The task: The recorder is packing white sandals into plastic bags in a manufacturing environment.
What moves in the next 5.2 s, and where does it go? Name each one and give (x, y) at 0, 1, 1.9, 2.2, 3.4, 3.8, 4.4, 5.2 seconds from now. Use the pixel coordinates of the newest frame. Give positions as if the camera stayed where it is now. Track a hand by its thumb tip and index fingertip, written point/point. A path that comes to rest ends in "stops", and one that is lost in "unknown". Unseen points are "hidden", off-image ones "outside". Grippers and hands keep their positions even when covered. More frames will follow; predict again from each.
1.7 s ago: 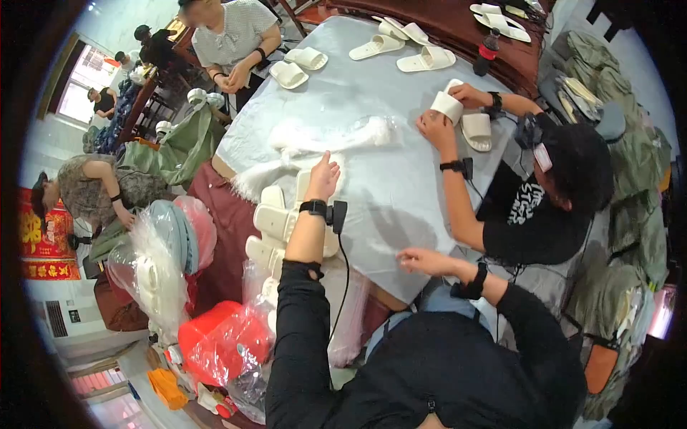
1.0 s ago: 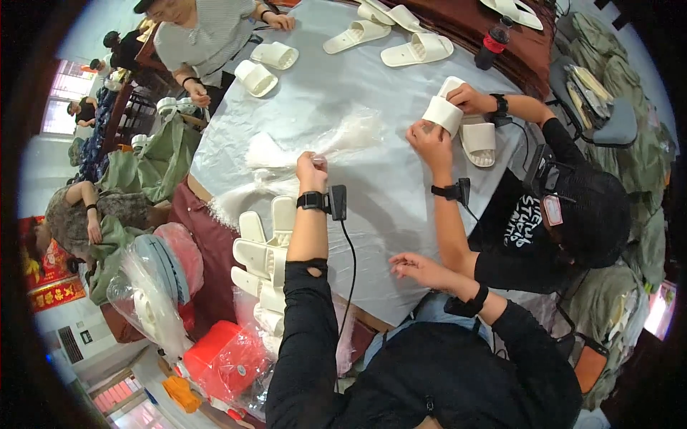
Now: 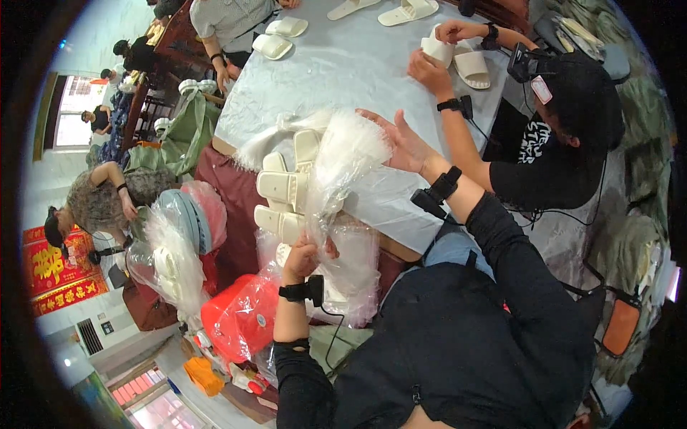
bundle of white plastic ties: (338, 172) (349, 187) (362, 177) (370, 175) (362, 179) (352, 169) (356, 166) (376, 191)
long clear plastic sleeve: (327, 209) (348, 234) (351, 226) (347, 244) (335, 258) (314, 283) (303, 297) (286, 308)
left hand: (321, 249)/(325, 232) (339, 254)/(354, 239) (345, 243)/(349, 229) (316, 260)/(302, 256) (309, 277)/(312, 278) (292, 280)/(294, 280) (282, 306)/(284, 300) (258, 312)/(257, 316)
right hand: (399, 109)/(357, 117) (359, 124)/(339, 126) (384, 109)/(379, 107) (402, 115)/(398, 112) (401, 100)/(396, 98) (408, 94)/(404, 91) (417, 111)/(415, 110) (393, 185)/(391, 162)

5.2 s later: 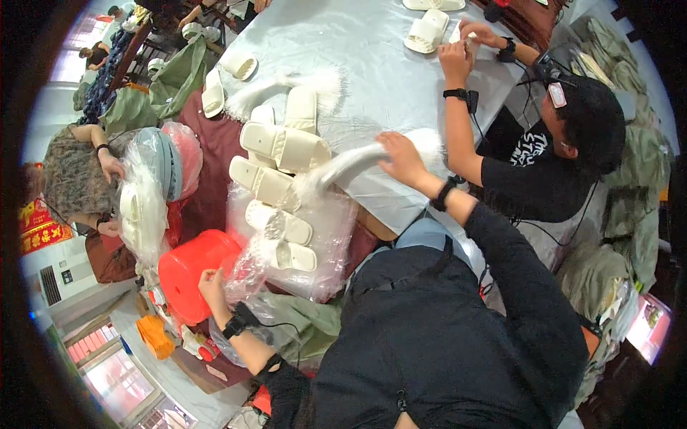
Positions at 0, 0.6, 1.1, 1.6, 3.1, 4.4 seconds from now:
bundle of white plastic ties: (365, 159) (358, 155) (374, 106) (372, 118) (376, 110) (376, 110)
long clear plastic sleeve: (249, 268) (239, 280) (239, 270) hidden (231, 285) (206, 326)
left hand: (218, 269)/(216, 273) (211, 288)/(212, 295) (211, 275)/(212, 283) unknown
right hand: (384, 158)/(387, 133) (367, 158)/(366, 146) (382, 117)/(375, 109) (377, 154)/(373, 116) (313, 167)/(289, 163) (335, 236)/(305, 231)

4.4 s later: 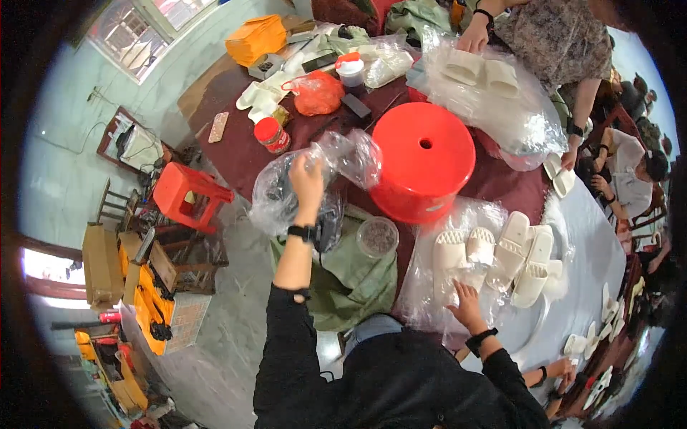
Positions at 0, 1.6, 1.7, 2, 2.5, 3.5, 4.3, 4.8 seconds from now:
long clear plastic sleeve: (343, 156) (297, 104) (298, 107) (286, 108) (301, 109) (307, 118) hidden hidden
small jar with red lid: (272, 135) (272, 135) (272, 135) (272, 135) (272, 135) (302, 105) (310, 116) (310, 116)
clear plastic packing bag: hidden hidden hidden hidden hidden hidden (470, 278) (479, 297)
left hand: (319, 160)/(309, 153) (298, 112)/(292, 107) (300, 115)/(295, 110) (296, 117)/(289, 115) (303, 110)/(293, 115) (297, 114)/(287, 87) (440, 221)/(454, 198) (475, 267)/(473, 262)
right hand: (451, 308)/(458, 281) (479, 328)/(491, 305) (480, 328)/(492, 306) (479, 325)/(492, 304) (480, 325)/(493, 304) (485, 320)/(496, 300) (484, 296)/(495, 278) (474, 323)/(488, 305)

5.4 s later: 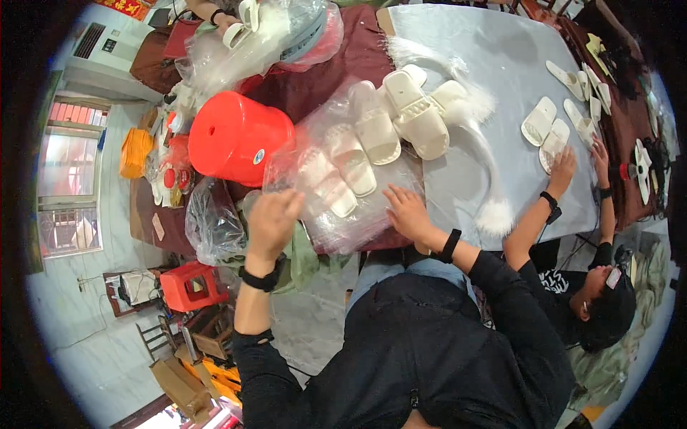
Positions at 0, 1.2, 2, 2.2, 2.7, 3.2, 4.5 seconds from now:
pair of white sandals with braided trim: (338, 172) (338, 172) (333, 163) (342, 165) (438, 172) (385, 187) (385, 187)
clear plastic packing bag: (338, 182) (354, 192) (323, 197) (302, 193) (338, 173) stops
pair of white sandals: (394, 119) (395, 121) (411, 99) (411, 99) (411, 99) (411, 99) (406, 97)
left hand: (291, 207)/(296, 195) (328, 240)/(332, 224) (289, 251)/(293, 243) (290, 247)/(288, 235) (344, 217)/(346, 214) (351, 238)/(360, 220) (354, 245)/(357, 225)
right hand: (390, 212)/(386, 191) (393, 134)/(391, 119) (341, 182)/(345, 167) (345, 173)/(345, 167) (438, 184)/(446, 171) (445, 158)/(453, 149) (397, 118)/(407, 103)

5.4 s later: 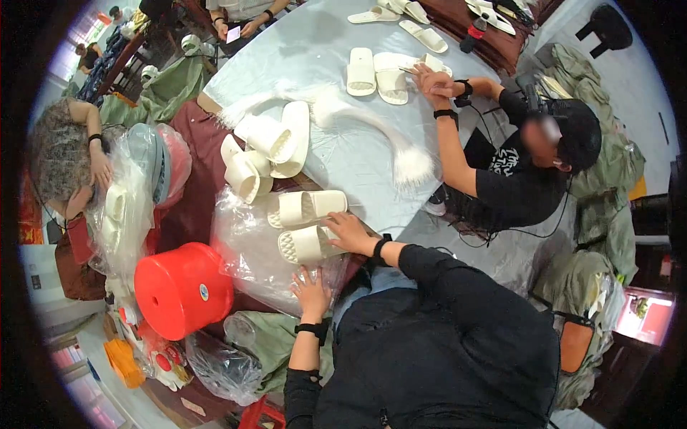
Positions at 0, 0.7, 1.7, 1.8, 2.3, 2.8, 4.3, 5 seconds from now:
pair of white sandals with braided trim: (310, 225) (304, 221) (329, 234) (323, 235) (289, 248) (268, 263) hidden hidden
clear plastic packing bag: (268, 249) (268, 249) (268, 249) (268, 249) (270, 250) (281, 256) hidden hidden
left hand: (328, 288)/(320, 267) (319, 289)/(309, 272) (326, 272)/(310, 260) (329, 269)/(312, 255) (318, 276)/(282, 278) (299, 281)/(277, 274) (342, 342)/(339, 339) (317, 290)/(308, 279)
right hand: (332, 240)/(325, 220) (314, 220)/(306, 214) (340, 233)/(334, 228) (332, 235)/(324, 227) (298, 245)/(292, 230) (323, 272)/(292, 256) (313, 360)/(301, 357) (280, 224)/(274, 213)

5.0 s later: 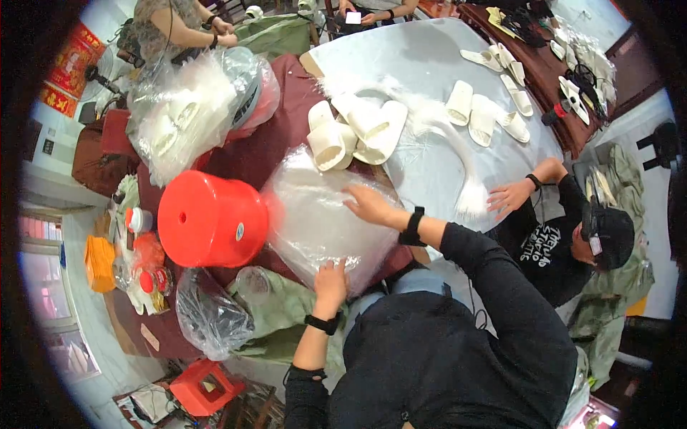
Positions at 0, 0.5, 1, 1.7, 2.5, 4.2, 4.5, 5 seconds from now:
pair of white sandals: (343, 125) (342, 133) (329, 125) (360, 221) (355, 218) (396, 229) (409, 244) (432, 263)
left hand: (348, 277)/(344, 264) (356, 285)/(352, 265) (353, 279)/(350, 260) (392, 225)/(395, 215) (377, 255)/(379, 243) (351, 279)/(351, 262) (358, 270)/(352, 251) (340, 264)/(342, 246)
right hand: (346, 202)/(344, 190) (343, 123)/(339, 115) (310, 140)/(312, 140) (421, 225)/(423, 218) (446, 187)/(461, 170) (388, 239)/(394, 233) (422, 228)/(416, 236) (441, 245)/(437, 248)

